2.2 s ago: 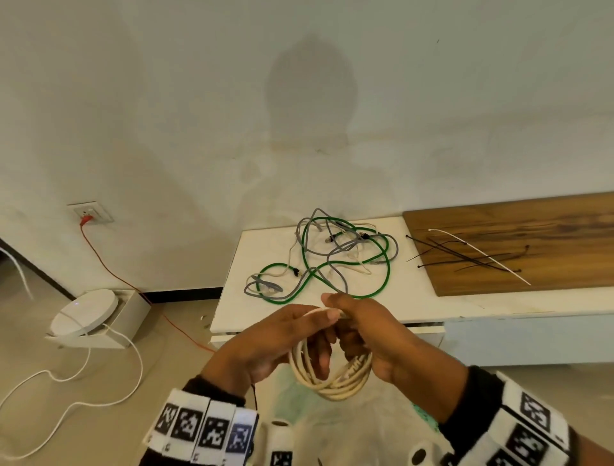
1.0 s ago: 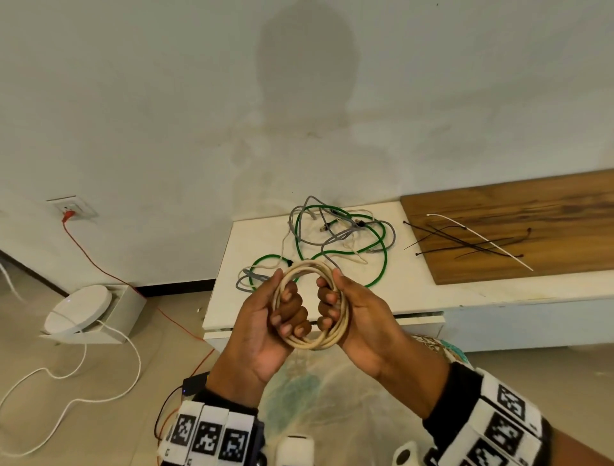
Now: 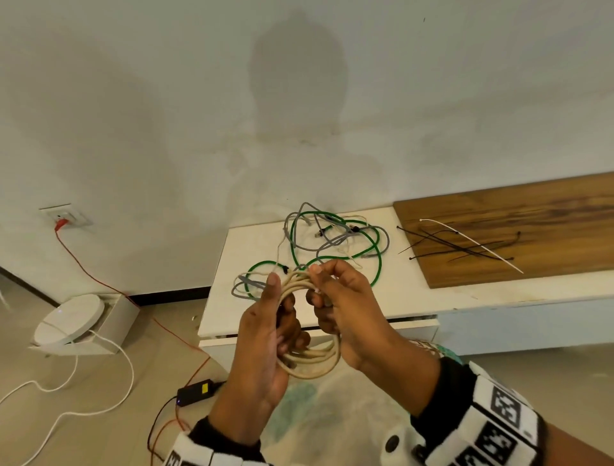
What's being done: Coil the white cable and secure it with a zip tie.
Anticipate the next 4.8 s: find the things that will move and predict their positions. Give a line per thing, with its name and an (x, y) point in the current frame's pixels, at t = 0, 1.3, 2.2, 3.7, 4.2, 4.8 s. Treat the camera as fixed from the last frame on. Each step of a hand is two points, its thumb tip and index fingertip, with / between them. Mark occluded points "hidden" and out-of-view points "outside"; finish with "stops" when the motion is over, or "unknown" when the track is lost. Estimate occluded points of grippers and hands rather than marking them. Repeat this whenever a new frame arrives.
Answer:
white coiled cable: (307, 327) (349, 262) (350, 252) (272, 337) (255, 342) (268, 344)
black zip tie: hidden (448, 219) (449, 241) (278, 326) (261, 339) (265, 351)
left hand: (275, 277)/(294, 312) (344, 236)/(348, 249) (340, 231)/(338, 243) (230, 296)/(252, 338) (203, 301)/(242, 333) (245, 296)/(273, 339)
right hand: (311, 267)/(310, 277) (357, 237)/(351, 243) (411, 241)/(409, 243) (345, 341)/(344, 312) (358, 327)/(345, 308) (279, 339)/(273, 343)

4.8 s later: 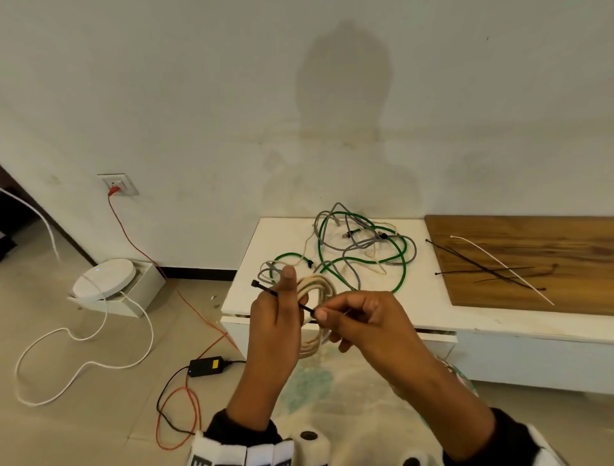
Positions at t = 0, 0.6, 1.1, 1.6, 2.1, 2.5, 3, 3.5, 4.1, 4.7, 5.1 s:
white coiled cable: (307, 315) (283, 301) (319, 308) (315, 318) (320, 309) (319, 312) (334, 322) (347, 333) (353, 333) (357, 332) (364, 333)
black zip tie: (315, 313) (365, 360) (354, 334) (357, 349) (336, 358) (333, 350) (364, 318) (349, 342) (375, 369) (384, 360) (390, 360)
left hand: (294, 269)/(309, 314) (247, 258)/(267, 300) (306, 276)/(319, 319) (294, 275)/(312, 294) (296, 269)/(316, 292) (294, 265)/(313, 292) (308, 270)/(320, 304) (322, 271)/(338, 310) (333, 270)/(365, 298) (343, 279)/(364, 290) (355, 275)/(371, 292)
right hand: (315, 314)/(310, 316) (335, 336)/(331, 345) (324, 308)/(319, 315) (321, 319)/(314, 314) (330, 347)/(294, 355) (330, 379)/(312, 363) (367, 246)/(357, 228) (360, 258)/(347, 243) (355, 280)/(353, 273) (359, 268)/(357, 261) (356, 271)/(348, 262)

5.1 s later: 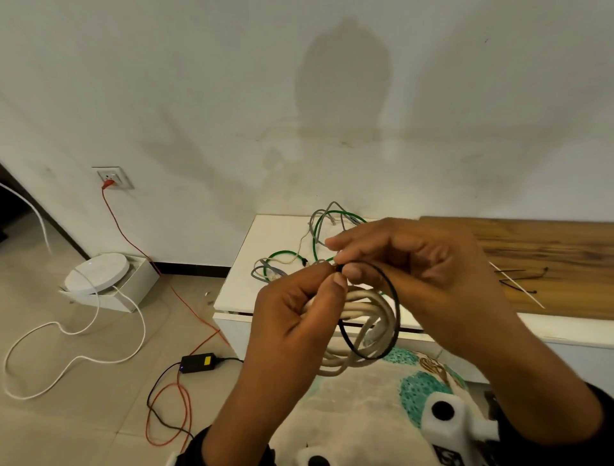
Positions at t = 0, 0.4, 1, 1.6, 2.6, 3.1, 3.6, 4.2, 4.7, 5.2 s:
white coiled cable: (350, 331) (365, 347) (367, 347) (322, 301) (345, 320) (348, 323) (348, 323) (352, 336) (354, 340) (354, 349)
black zip tie: (374, 357) (329, 372) (328, 369) (306, 350) (359, 341) (357, 332) (356, 335) (319, 318) (321, 320) (304, 358)
left hand: (343, 272)/(360, 289) (361, 284)/(356, 321) (343, 280)/(351, 325) (291, 250)/(307, 284) (329, 250)/(337, 295) (322, 258)/(338, 305) (333, 251)/(345, 300) (328, 269)/(340, 309) (329, 274)/(340, 317) (339, 269)/(342, 316)
right hand: (344, 268)/(337, 259) (342, 274)/(339, 248) (358, 248)/(338, 231) (301, 392)/(287, 380) (351, 256)/(349, 248) (349, 244)/(351, 237) (340, 254)/(328, 246) (331, 267)/(319, 239) (336, 258)/(326, 253) (330, 267)/(325, 261)

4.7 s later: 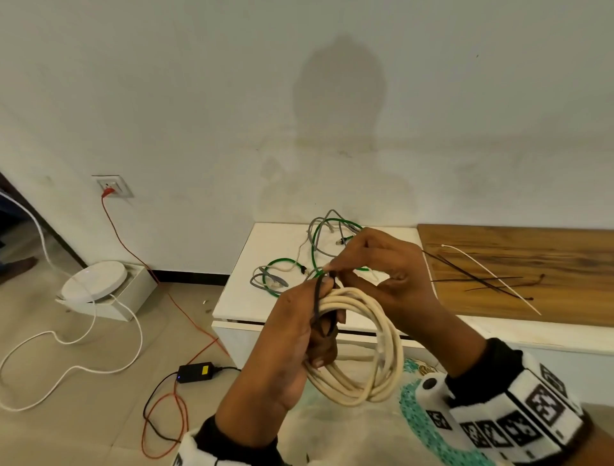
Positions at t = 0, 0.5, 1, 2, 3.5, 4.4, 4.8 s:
white coiled cable: (354, 346) (355, 355) (348, 346) (356, 370) (349, 354) (363, 273) (368, 265)
black zip tie: (321, 327) (305, 364) (317, 348) (361, 265) (350, 260) (350, 235) (375, 231)
left hand: (329, 281)/(340, 323) (339, 276)/(342, 322) (339, 283)/(327, 311) (359, 304)/(352, 322) (355, 300)/(366, 319) (344, 241)/(358, 256) (348, 245)/(361, 265)
right hand: (335, 265)/(326, 260) (330, 274)/(325, 269) (335, 262)/(331, 260) (370, 208)/(375, 212) (338, 269)/(331, 281) (372, 261)/(362, 271) (388, 259)/(373, 264)

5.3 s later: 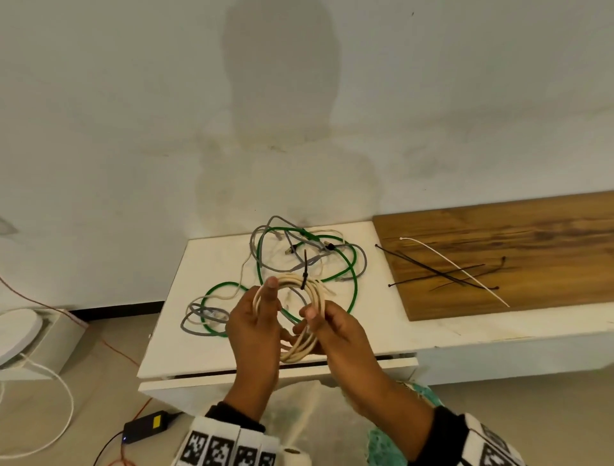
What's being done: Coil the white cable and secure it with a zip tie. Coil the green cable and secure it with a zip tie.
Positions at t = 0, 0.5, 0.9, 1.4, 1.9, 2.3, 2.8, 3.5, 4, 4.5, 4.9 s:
white coiled cable: (290, 319) (317, 300) (354, 260) (443, 218) (425, 218) stops
black zip tie: (305, 270) (341, 272) (371, 234) (438, 185) (412, 214) (405, 214) stops
green cable: (272, 235) (272, 235) (272, 235) (272, 235) (272, 235) (272, 235) (272, 235) (274, 224) (303, 240) (295, 227) (326, 158)
gray cable: (298, 258) (298, 258) (298, 258) (298, 258) (298, 258) (298, 258) (298, 258) (300, 238) (298, 239) (279, 217) (280, 240)
left hand: (272, 276)/(281, 304) (311, 266)/(307, 288) (311, 242)/(325, 246) (326, 263)/(328, 266) (328, 267)/(327, 272) (323, 259)/(324, 262) (260, 279)/(272, 276) (257, 293)/(241, 284) (261, 234)/(260, 215) (224, 179)/(220, 182) (221, 241)/(222, 247)
right hand: (305, 307)/(296, 318) (316, 324)/(314, 315) (361, 272)/(364, 263) (448, 227)/(449, 217) (442, 227)/(429, 219) (435, 229)/(425, 224) (315, 265)/(312, 246) (305, 219)/(316, 221) (324, 234)/(333, 209) (336, 228)/(334, 240) (371, 161)/(361, 175)

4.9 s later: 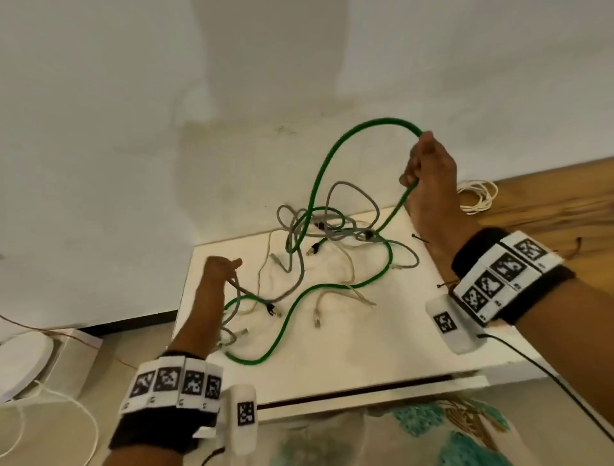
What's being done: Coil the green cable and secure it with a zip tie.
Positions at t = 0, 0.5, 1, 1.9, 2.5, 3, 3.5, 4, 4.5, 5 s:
green cable: (351, 136) hidden hidden (351, 92) (249, 294) (281, 257) (353, 405) outside outside outside
gray cable: (302, 245) (332, 245) (332, 249) (332, 257) stops

